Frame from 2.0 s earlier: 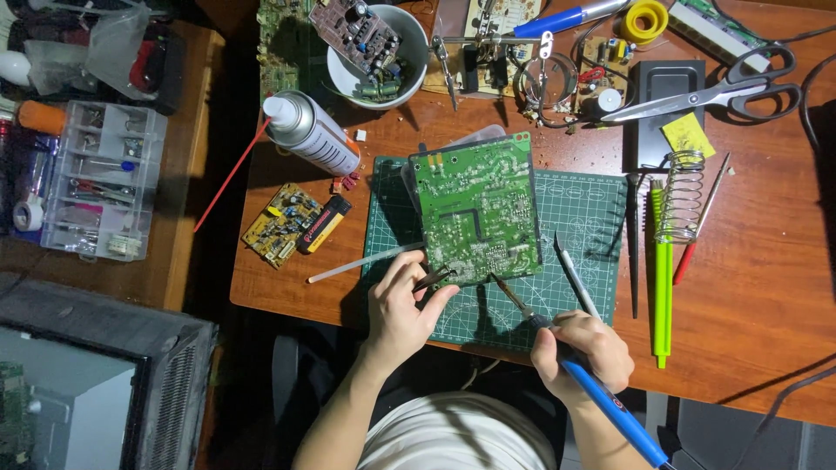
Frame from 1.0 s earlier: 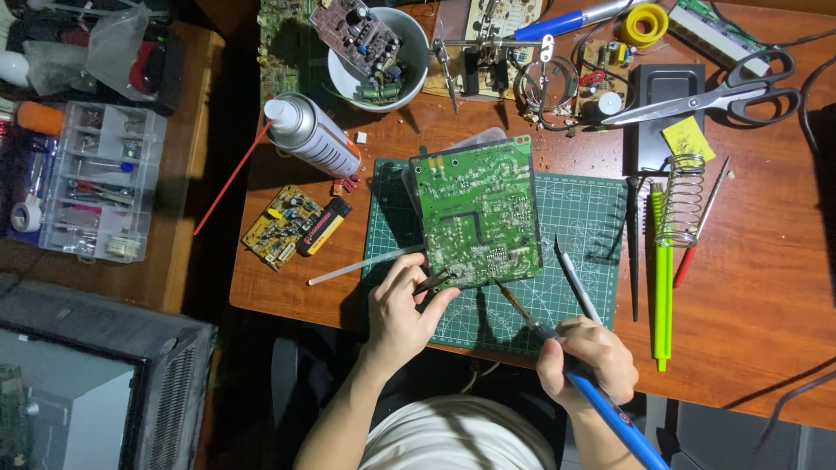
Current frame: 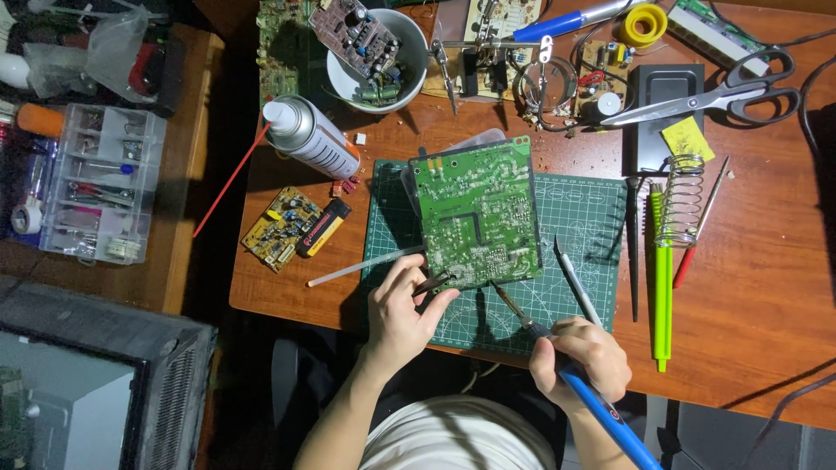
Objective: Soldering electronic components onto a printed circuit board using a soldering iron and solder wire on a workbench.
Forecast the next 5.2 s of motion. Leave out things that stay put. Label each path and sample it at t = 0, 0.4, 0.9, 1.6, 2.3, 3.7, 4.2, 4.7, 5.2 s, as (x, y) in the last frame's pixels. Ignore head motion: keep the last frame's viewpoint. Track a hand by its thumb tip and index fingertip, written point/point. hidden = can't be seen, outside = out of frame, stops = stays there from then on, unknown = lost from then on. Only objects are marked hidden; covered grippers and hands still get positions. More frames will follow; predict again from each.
left hand: (455, 292)/(422, 295) (456, 292)/(423, 296) (455, 292)/(422, 297) (455, 292)/(424, 297) (455, 293)/(422, 298) (457, 296)/(424, 293) (458, 295)/(428, 274) (442, 286)/(414, 304) (445, 288)/(416, 309)
right hand: (544, 339)/(552, 346) (543, 337)/(553, 346) (550, 336)/(560, 344) (552, 332)/(563, 337) stops

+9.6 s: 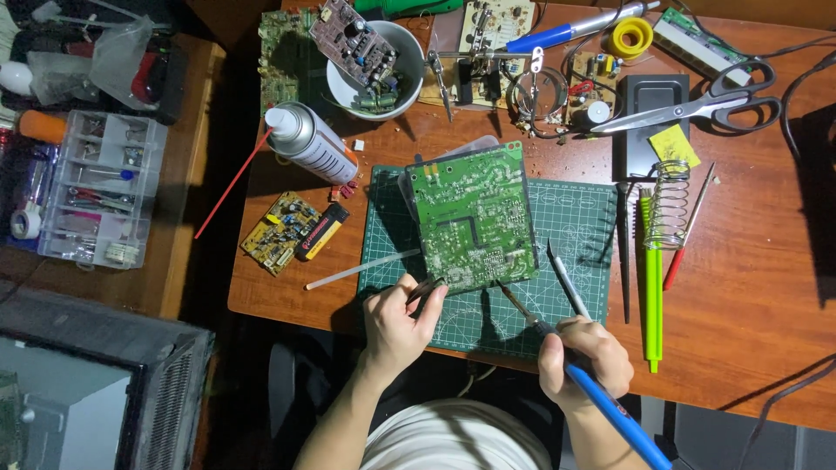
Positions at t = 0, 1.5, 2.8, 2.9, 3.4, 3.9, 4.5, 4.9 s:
left hand: (444, 291)/(414, 313) (453, 292)/(424, 274) (451, 292)/(424, 278) (452, 293)/(426, 278) (452, 292)/(425, 280) (453, 292)/(427, 278) (454, 293)/(428, 281) (457, 292)/(428, 298)

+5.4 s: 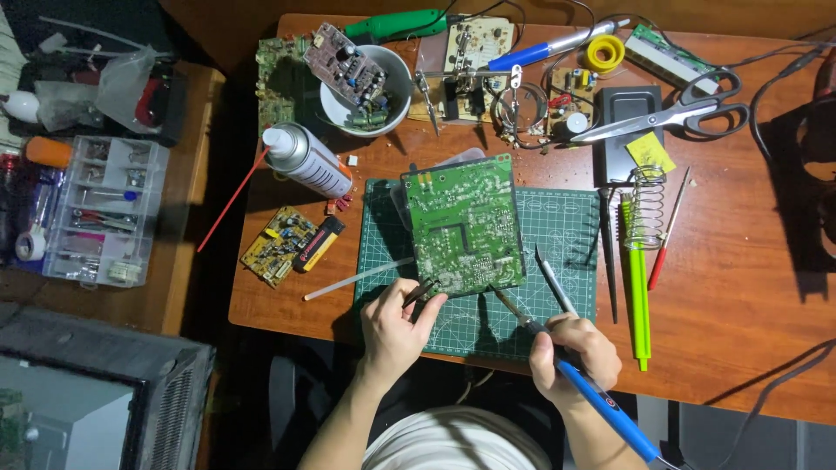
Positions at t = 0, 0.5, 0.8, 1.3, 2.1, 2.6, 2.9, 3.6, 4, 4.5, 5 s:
left hand: (444, 297)/(419, 303) (445, 297)/(418, 306) (444, 297)/(418, 306) (443, 297)/(418, 307) (441, 297)/(405, 321) stops

